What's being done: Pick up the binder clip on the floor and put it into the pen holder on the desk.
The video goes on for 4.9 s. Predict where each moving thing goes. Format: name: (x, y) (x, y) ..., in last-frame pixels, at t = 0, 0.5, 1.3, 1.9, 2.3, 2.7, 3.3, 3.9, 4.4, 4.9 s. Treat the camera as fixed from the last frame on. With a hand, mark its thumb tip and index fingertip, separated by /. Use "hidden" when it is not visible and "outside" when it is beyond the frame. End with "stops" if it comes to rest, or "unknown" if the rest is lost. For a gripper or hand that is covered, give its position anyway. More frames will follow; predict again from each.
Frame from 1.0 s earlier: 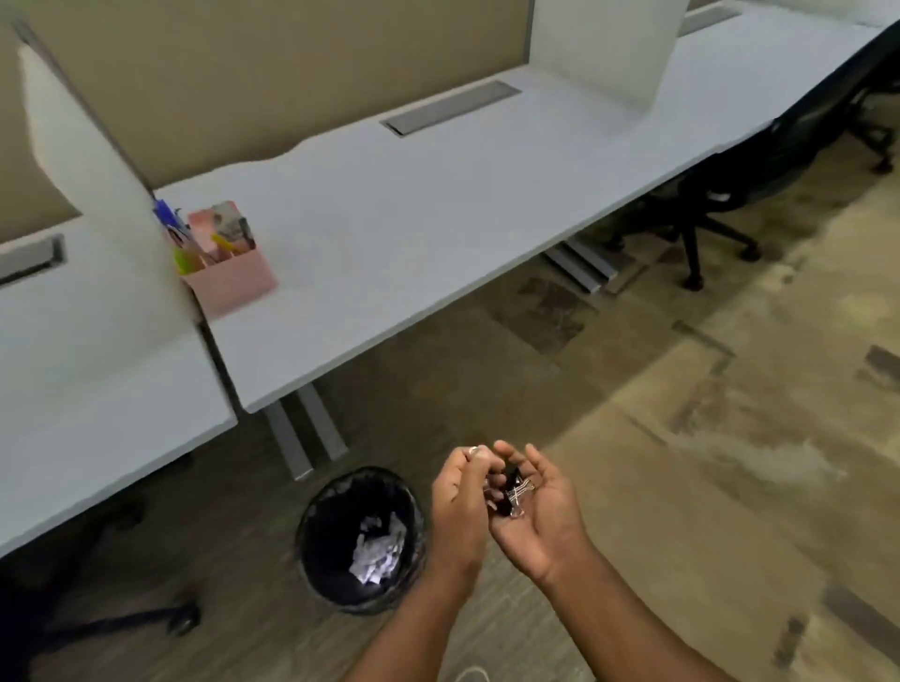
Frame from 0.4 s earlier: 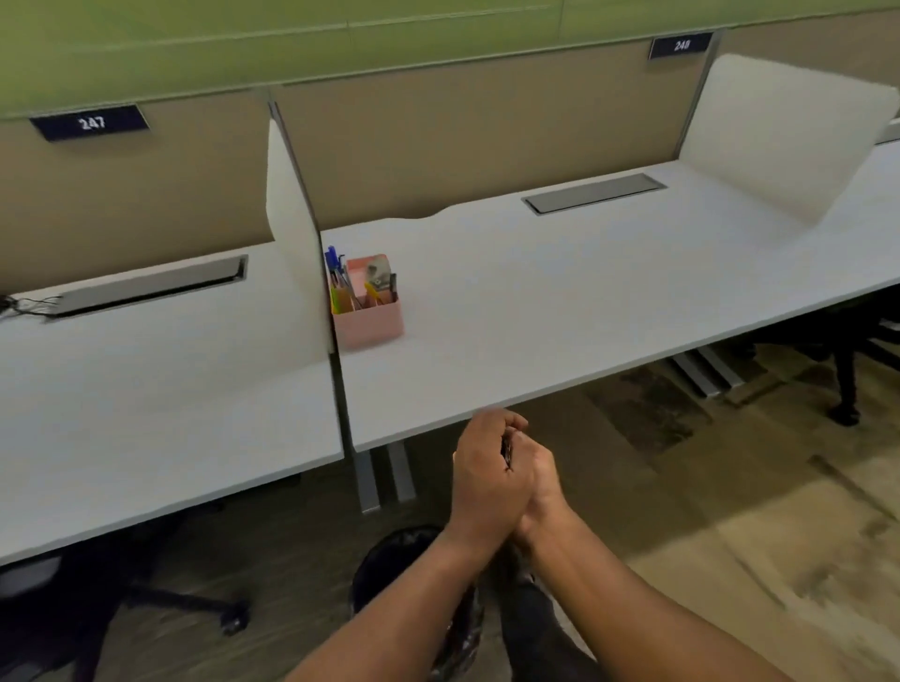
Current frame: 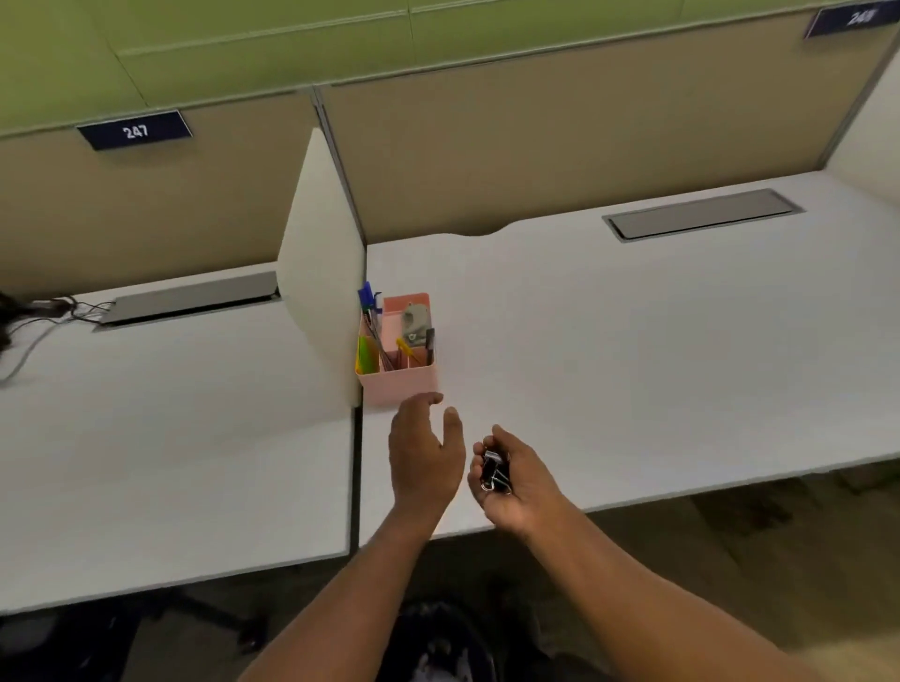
bunch of black binder clips: (495, 471) (476, 359) (481, 352) (446, 312) (443, 328) hidden hidden hidden hidden (451, 332)
left hand: (452, 410)/(441, 397) (420, 381)/(386, 357) (410, 410)/(386, 377) (409, 412)/(387, 380) (410, 407)/(387, 376) (411, 398)/(386, 365) (402, 397)/(386, 360) stops
right hand: (489, 435)/(485, 448) (460, 338)/(463, 343) (467, 337)/(462, 342) (465, 278)/(443, 286) (473, 285)/(458, 292) (441, 310)/(431, 323) (469, 361)/(460, 364) (453, 339)/(452, 347) (432, 329)/(432, 341) (464, 326)/(462, 335)

